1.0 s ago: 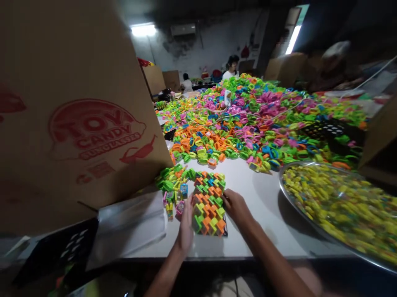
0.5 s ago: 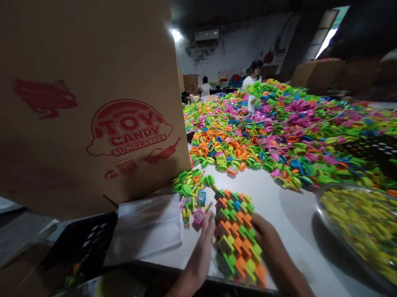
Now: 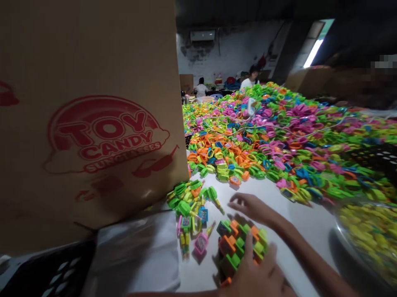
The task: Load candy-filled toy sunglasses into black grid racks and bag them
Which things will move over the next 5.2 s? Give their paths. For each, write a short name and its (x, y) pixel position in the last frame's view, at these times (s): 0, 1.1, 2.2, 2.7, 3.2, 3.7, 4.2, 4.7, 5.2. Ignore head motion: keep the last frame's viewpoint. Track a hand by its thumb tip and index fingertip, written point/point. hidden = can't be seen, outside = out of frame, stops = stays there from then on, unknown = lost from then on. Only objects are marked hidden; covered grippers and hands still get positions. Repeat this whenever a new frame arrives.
black grid rack loaded with colorful toys: (242, 256) (240, 263) (238, 257) (237, 258) (234, 248) (229, 246) (230, 255) (237, 272) (235, 271)
green candy toy: (213, 196) (258, 247) hidden hidden hidden hidden hidden hidden hidden
blue candy toy: (203, 215) (203, 215) (203, 215) (203, 215) (203, 215) (236, 212) (277, 208) (272, 288) (251, 293)
left hand: (284, 295)/(290, 296) (247, 212)/(241, 220) (268, 231)/(254, 227) (270, 242)/(255, 233) (272, 246)/(264, 232) (257, 252)/(256, 258) (267, 251)/(257, 251) (258, 240)/(257, 248) (281, 267)/(257, 252)
right hand: (229, 205)/(231, 207) (250, 254)/(250, 255) (242, 242)/(241, 242) (243, 243)/(243, 239) (255, 229)/(258, 230) (206, 199)/(201, 202) (257, 209)/(262, 214) (259, 288)/(259, 280) (248, 287)/(241, 277)

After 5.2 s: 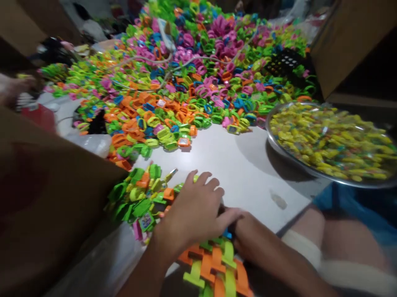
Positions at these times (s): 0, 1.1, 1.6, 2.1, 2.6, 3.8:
black grid rack loaded with colorful toys: (208, 243) (192, 220) (195, 217) (198, 210) (198, 200) (192, 199)
blue candy toy: (228, 233) (206, 203) (208, 201) (207, 203) (211, 195) (208, 188)
yellow candy toy: hidden (243, 203) (218, 216) (215, 219) (218, 211) (213, 201)
green candy toy: hidden hidden hidden hidden (150, 231) (218, 214)
left hand: (244, 209)/(222, 204) (200, 201)/(194, 168) (198, 213)/(190, 168) (172, 204)/(163, 170) (181, 191)/(177, 162) (207, 186)/(191, 153)
right hand: (225, 233)/(218, 230) (217, 207)/(220, 206) (210, 219)/(205, 223) unknown

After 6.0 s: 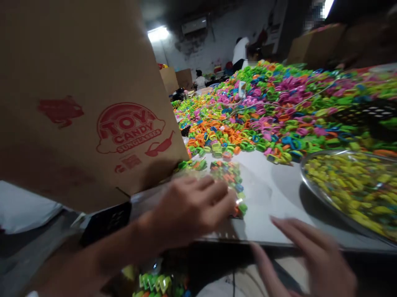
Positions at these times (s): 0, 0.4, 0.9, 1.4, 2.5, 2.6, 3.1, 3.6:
black grid rack loaded with colorful toys: (228, 186) (228, 186) (228, 186) (251, 211) (281, 270) (280, 273) (287, 268) (309, 276)
blue candy toy: hidden hidden (237, 187) (258, 213) (276, 285) (271, 278) (273, 268) (279, 266)
clear plastic bag: (233, 194) (218, 194) (224, 167) (242, 166) (257, 202) (252, 203) (257, 200) (274, 203)
left hand: (233, 209)/(236, 206) (229, 228)/(236, 223) (201, 164)/(203, 175) unknown
right hand: (257, 236)/(260, 216) (257, 231)/(252, 228) (254, 168)/(250, 175) (269, 177)/(252, 182) (286, 243)/(288, 254) (291, 255)/(287, 258) (311, 256)/(293, 237) (326, 252)/(320, 247)

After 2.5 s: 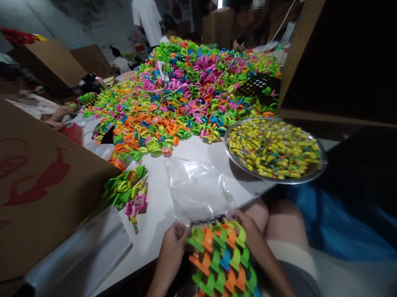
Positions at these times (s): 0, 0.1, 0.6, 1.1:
black grid rack loaded with colorful toys: (220, 257) (222, 256) (222, 256) (229, 272)
blue candy toy: (226, 257) (224, 250) (222, 244) (222, 248)
left hand: (193, 224)/(187, 236) (190, 231)/(184, 248) (180, 225)/(187, 218) (185, 222)/(191, 219)
right hand: (225, 218)/(229, 225) (231, 225)/(230, 228) (242, 217)/(229, 208) (246, 215)/(244, 212)

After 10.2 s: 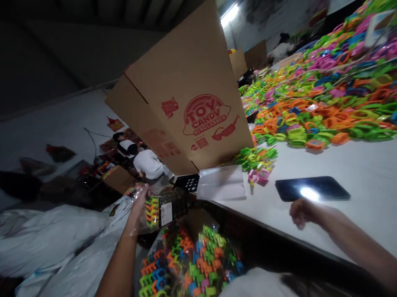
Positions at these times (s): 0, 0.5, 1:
black grid rack loaded with colorful toys: (163, 210) (162, 246) (162, 246)
clear plastic bag: (155, 208) (161, 244) (161, 244)
left hand: (150, 182)/(149, 193) (186, 199)/(190, 200) (206, 208)/(204, 208)

